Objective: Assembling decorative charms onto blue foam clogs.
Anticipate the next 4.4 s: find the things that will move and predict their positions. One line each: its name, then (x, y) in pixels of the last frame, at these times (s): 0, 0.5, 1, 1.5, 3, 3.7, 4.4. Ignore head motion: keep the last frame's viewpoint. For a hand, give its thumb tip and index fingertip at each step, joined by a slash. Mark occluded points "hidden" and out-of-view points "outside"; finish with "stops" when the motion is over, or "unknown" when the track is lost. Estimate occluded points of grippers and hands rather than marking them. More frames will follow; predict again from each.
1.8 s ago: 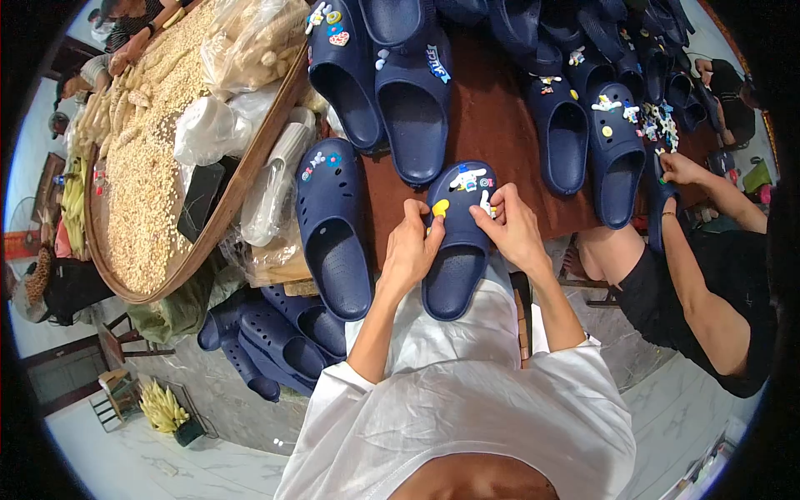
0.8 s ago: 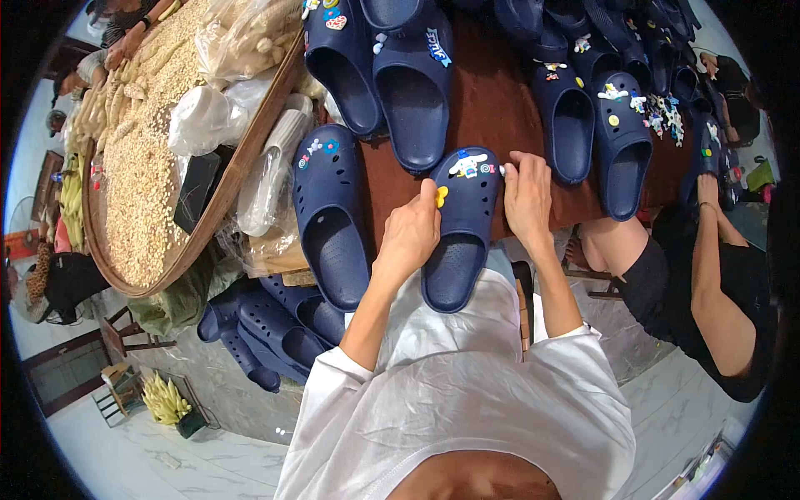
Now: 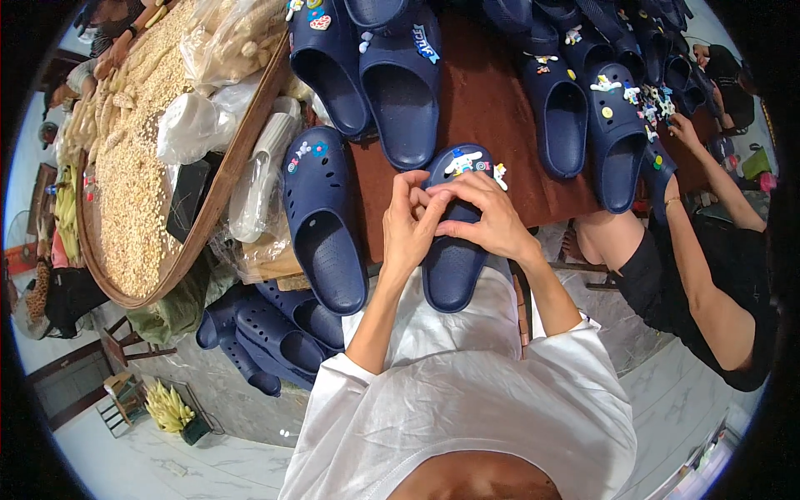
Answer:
navy blue foam clog: (456, 227) (458, 226) (443, 239) (442, 246) stops
white cartoon charm with blue hat: (462, 162) (465, 163) (459, 178) hidden (453, 191) (453, 193) (489, 158)
yellow heart charm: (438, 195) (438, 195) (427, 208) (425, 205) hidden hidden (478, 169)
pink and teal candy charm: (482, 165) (485, 165) (480, 186) hidden (472, 197) (469, 195) (462, 187)
left hand: (437, 189)/(426, 179) (458, 240)/(436, 202) (415, 250)/(415, 220) (413, 240)/(414, 223) (407, 260)/(416, 230) stops
right hand: (439, 231)/(443, 197) (498, 166)/(502, 151) (464, 193)/(473, 169) (429, 213)/(423, 198) (444, 203)/(451, 173) (439, 196)/(451, 186) (481, 163)/(492, 150)

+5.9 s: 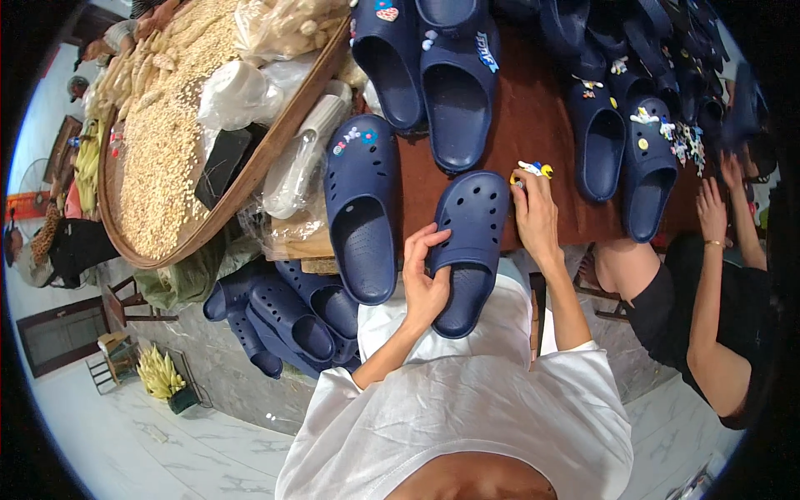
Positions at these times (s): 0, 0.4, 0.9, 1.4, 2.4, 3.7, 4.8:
navy blue foam clog: (468, 250) (439, 228) (311, 71) (321, 85) (339, 107) stops
navy blue foam clog with flower charm: (361, 205) (361, 205) (361, 205) (361, 205) (411, 243) (406, 239) (415, 252)
pink and teal candy charm: hidden hidden (514, 191) (514, 191) (514, 191) (514, 191) (452, 224)
left hand: (443, 263)/(448, 235) (387, 248)/(400, 209) (280, 77)/(285, 47) (299, 83)/(296, 58) (341, 140)/(324, 110) (399, 201)/(408, 188) (408, 232)/(425, 218)
right hand: (517, 186)/(519, 178) (515, 198)/(515, 186) (504, 211)/(502, 201) (416, 246)/(428, 217) (439, 283)/(455, 252) (495, 219)/(499, 214) (458, 232)/(454, 217)

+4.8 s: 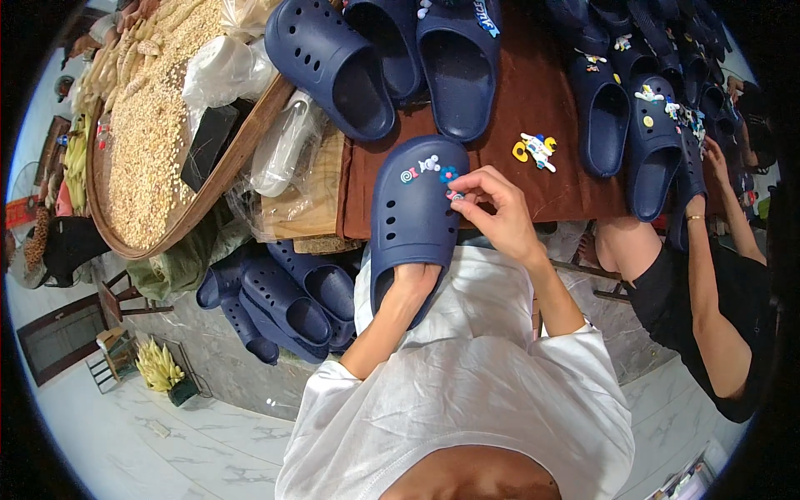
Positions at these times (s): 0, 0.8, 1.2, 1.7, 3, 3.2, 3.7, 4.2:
yellow heart charm: (520, 151) (520, 151) (520, 151) (520, 151) (447, 223) stops
pink and teal candy charm: (455, 195) (455, 209) (452, 214) (446, 207) stops
left hand: (407, 206)/(423, 191) (411, 223)/(429, 211) (412, 228)/(430, 215) (411, 217)/(428, 206) (410, 216)/(420, 206) (415, 222)/(425, 212) stops
right hand: (460, 204)/(456, 189) (460, 214)/(468, 199) (455, 213)/(477, 166) (454, 204)/(471, 162) (456, 217)/(453, 214) (456, 216)/(456, 215) (454, 216)/(454, 215) (451, 229)/(455, 215)

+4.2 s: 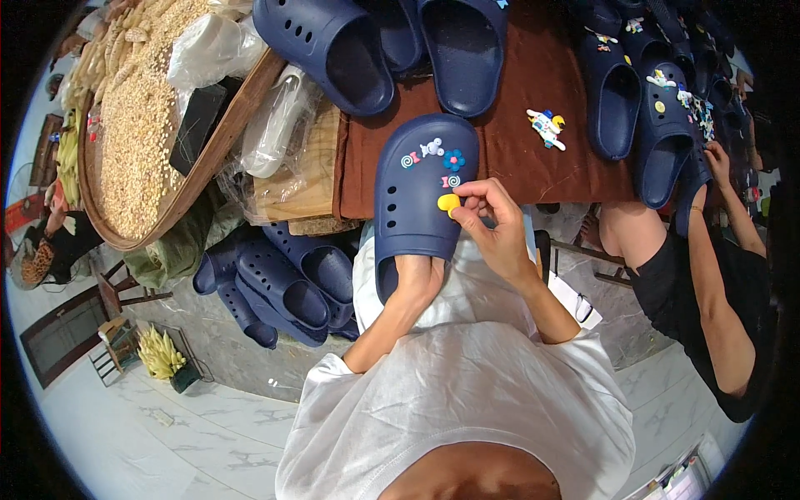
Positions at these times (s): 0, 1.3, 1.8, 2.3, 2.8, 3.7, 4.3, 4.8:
navy blue foam clog with flower charm: (421, 207) (409, 201) (411, 201) (408, 203) (404, 205) (405, 215) (415, 204) (473, 170)
white cartoon charm with yellow top: (546, 131) (546, 131) (540, 131) (519, 135) (507, 140) (416, 214) (414, 197) (435, 174)
yellow heart charm: (449, 204) (435, 196) (440, 198) (438, 203) (445, 214) (460, 242) (461, 232) (501, 195)
pink and teal candy charm: (450, 181) (429, 175) (435, 176) (438, 181) (450, 192) (464, 209) (474, 221) (511, 173)
left hand: (415, 209)/(426, 193) (420, 255)/(416, 215) (392, 233)/(405, 192) (376, 213)/(397, 190) (379, 215)/(395, 193) (422, 214)/(424, 199) (416, 201)/(413, 186) (417, 195)/(447, 176)
right hand: (454, 210)/(457, 195) (487, 177)/(486, 168) (560, 137)/(555, 115) (534, 139)/(540, 132) (512, 154)/(522, 142) (457, 220)/(439, 208) (491, 224)/(484, 219) (437, 284)/(462, 224)

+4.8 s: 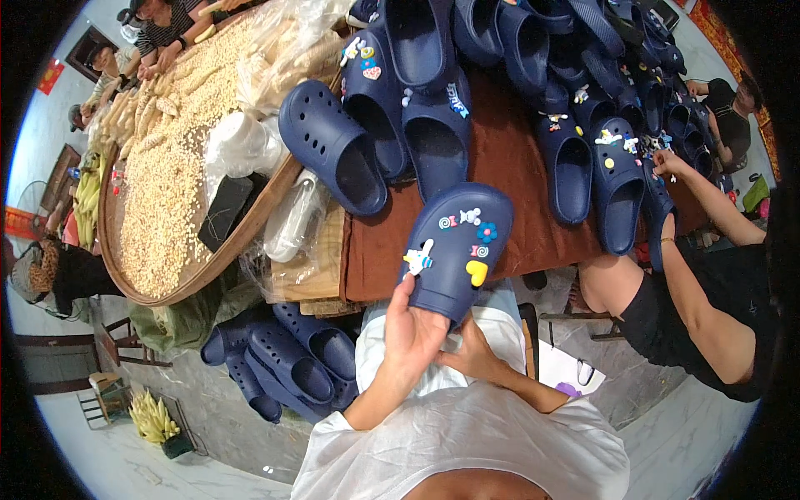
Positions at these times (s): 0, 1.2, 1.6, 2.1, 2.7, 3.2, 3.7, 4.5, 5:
navy blue foam clog: (332, 146) (332, 146) (332, 146) (329, 137) (345, 214) (398, 271) (400, 271) stops
navy blue foam clog with flower charm: (452, 254) (504, 142) stops
white cartoon charm with yellow top: (419, 257) (476, 114) stops
white cartoon charm with blue hat: (484, 204) (484, 204) (484, 204) (480, 207) (488, 216) (421, 252) (417, 260) (425, 259) (421, 248)
yellow heart charm: (476, 271) hidden hidden (508, 96) stops
left hand: (406, 276)/(430, 260) (401, 283)/(404, 268) (370, 217)/(364, 197) (341, 154)/(348, 145) (328, 249)/(344, 230) (394, 275)/(403, 262) (409, 278)/(407, 262) (418, 282)/(413, 266) (411, 265)/(416, 259)
right hand: (429, 352)/(448, 301) (523, 142)/(524, 130) (527, 148)/(534, 130) (482, 220)/(486, 198) (484, 226)/(491, 212) (423, 263)/(426, 251) (423, 264)/(426, 257) (424, 263)/(434, 224) (429, 251)/(433, 230)

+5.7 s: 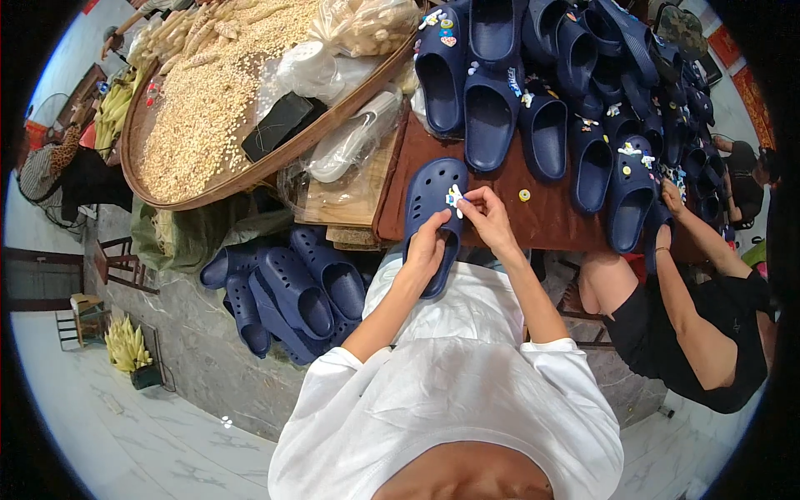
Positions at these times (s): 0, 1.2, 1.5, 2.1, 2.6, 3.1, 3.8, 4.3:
navy blue foam clog: (432, 221) (427, 215) (424, 220) (430, 222) (424, 229) (419, 233) (418, 231) (419, 222)
white cartoon charm with blue hat: (455, 199) (455, 212) (455, 216) (464, 225) (457, 225) stops
round yellow charm: (524, 195) (469, 185) (469, 194) (477, 201) (466, 203) (468, 205) stops
left hand: (445, 212)/(447, 207) (428, 210)/(442, 193) (432, 213)/(441, 196) (439, 225)/(453, 206) (432, 217)/(448, 204) (437, 230)/(448, 225) (444, 259)/(447, 245) (441, 244)/(449, 236)
right hand: (458, 203)/(463, 200) (466, 192)/(473, 183) (469, 199)/(473, 192) (468, 209)/(481, 207) (466, 212)/(477, 205) (470, 212)/(468, 201) (472, 211)/(476, 191) (471, 213)/(470, 187)

